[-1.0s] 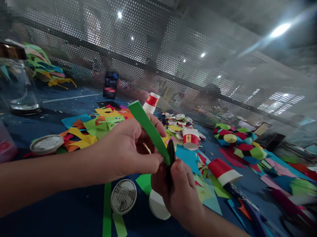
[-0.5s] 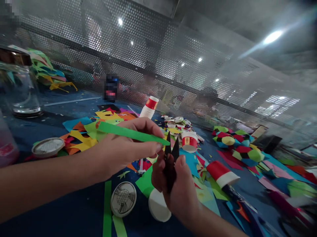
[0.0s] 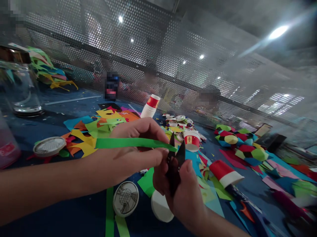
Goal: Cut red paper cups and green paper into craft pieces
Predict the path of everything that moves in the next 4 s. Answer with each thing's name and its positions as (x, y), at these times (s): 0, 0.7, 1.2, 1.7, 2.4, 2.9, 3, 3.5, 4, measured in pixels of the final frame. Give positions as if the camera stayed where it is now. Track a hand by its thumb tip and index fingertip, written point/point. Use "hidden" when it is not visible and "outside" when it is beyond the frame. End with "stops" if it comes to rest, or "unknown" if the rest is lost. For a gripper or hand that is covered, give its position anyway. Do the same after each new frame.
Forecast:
green paper strip: (136, 142) (139, 136) (138, 135) (139, 143) (138, 167) (141, 177) (139, 175) (140, 170) (141, 170)
left hand: (164, 150)/(164, 143) (163, 157)/(162, 142) (160, 157)/(153, 143) (171, 153)/(163, 145) (166, 164)/(162, 158) (166, 167)/(163, 163) (168, 165)/(163, 161) (166, 164)/(160, 156) (164, 166)/(165, 160)
right hand: (185, 156)/(165, 175) (183, 157)/(164, 176) (175, 157)/(166, 179) (187, 158)/(167, 177) (190, 157)/(164, 172) (190, 156)/(165, 177) (190, 156)/(163, 175) (187, 157)/(158, 171) (188, 157)/(162, 170)

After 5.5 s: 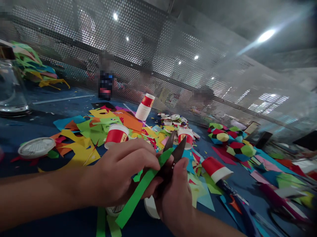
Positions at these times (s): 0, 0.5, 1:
green paper strip: (144, 184) (149, 192) (147, 191)
left hand: (157, 173)/(160, 173) (163, 190)/(160, 179) (159, 189)/(162, 176)

